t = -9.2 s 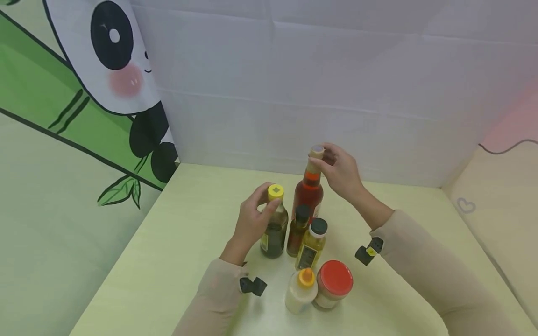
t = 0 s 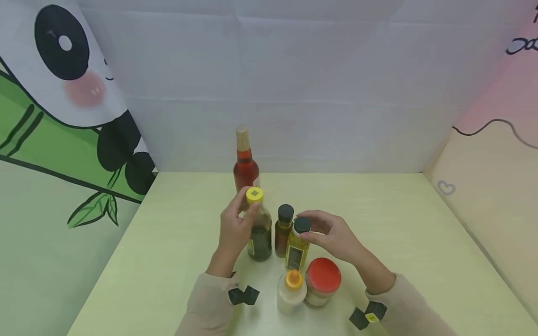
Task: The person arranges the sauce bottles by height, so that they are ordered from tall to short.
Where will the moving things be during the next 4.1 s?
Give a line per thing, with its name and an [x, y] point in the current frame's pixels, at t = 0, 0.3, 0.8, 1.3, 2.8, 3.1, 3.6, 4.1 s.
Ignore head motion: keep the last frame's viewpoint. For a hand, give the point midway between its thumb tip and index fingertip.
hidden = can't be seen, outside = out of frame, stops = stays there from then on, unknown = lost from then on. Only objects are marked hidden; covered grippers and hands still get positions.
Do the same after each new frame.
dark sauce bottle with yellow cap: [260, 229] [261, 228] [260, 229] [260, 228] [262, 211] [262, 205] [265, 196] [269, 188]
left hand: [250, 194] [250, 195] [250, 196] [250, 198] [256, 178] [256, 173] [260, 163] [265, 156]

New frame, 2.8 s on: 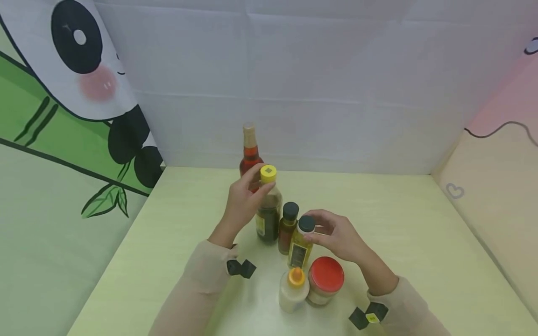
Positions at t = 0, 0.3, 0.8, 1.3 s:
dark sauce bottle with yellow cap: [269, 208] [269, 202] [272, 193] [277, 186]
left hand: [264, 175] [264, 170] [268, 160] [274, 153]

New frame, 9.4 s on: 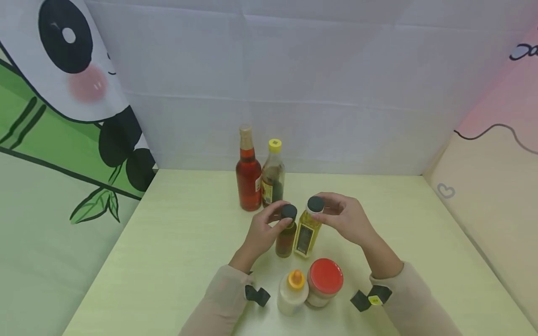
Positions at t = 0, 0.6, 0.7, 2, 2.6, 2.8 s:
yellow oil bottle with black cap: [308, 230] [308, 213] [308, 211] [299, 191] [296, 187] [296, 186]
right hand: [304, 207] [306, 189] [305, 188] [292, 169] [290, 165] [290, 164]

